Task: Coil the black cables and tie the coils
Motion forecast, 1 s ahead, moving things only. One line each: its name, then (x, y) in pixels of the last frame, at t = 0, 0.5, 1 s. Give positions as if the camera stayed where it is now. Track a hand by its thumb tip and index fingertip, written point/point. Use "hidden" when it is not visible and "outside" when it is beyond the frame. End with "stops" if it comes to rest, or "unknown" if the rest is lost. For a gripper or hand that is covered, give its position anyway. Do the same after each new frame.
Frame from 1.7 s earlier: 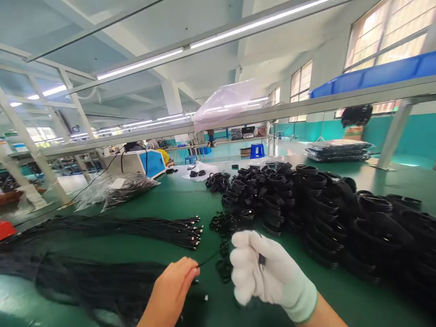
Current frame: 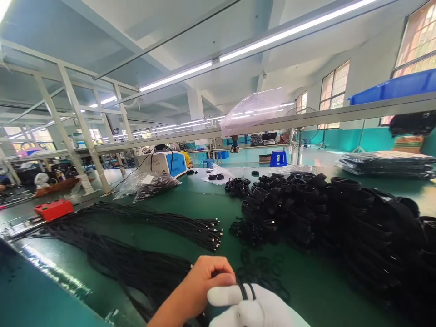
black cable: (247, 292) (249, 324) (256, 277)
left hand: (218, 275)/(215, 285) (229, 306)/(217, 314) (209, 293)/(213, 306)
right hand: (234, 315)/(218, 305) (224, 300)/(209, 301) (239, 258)/(226, 248)

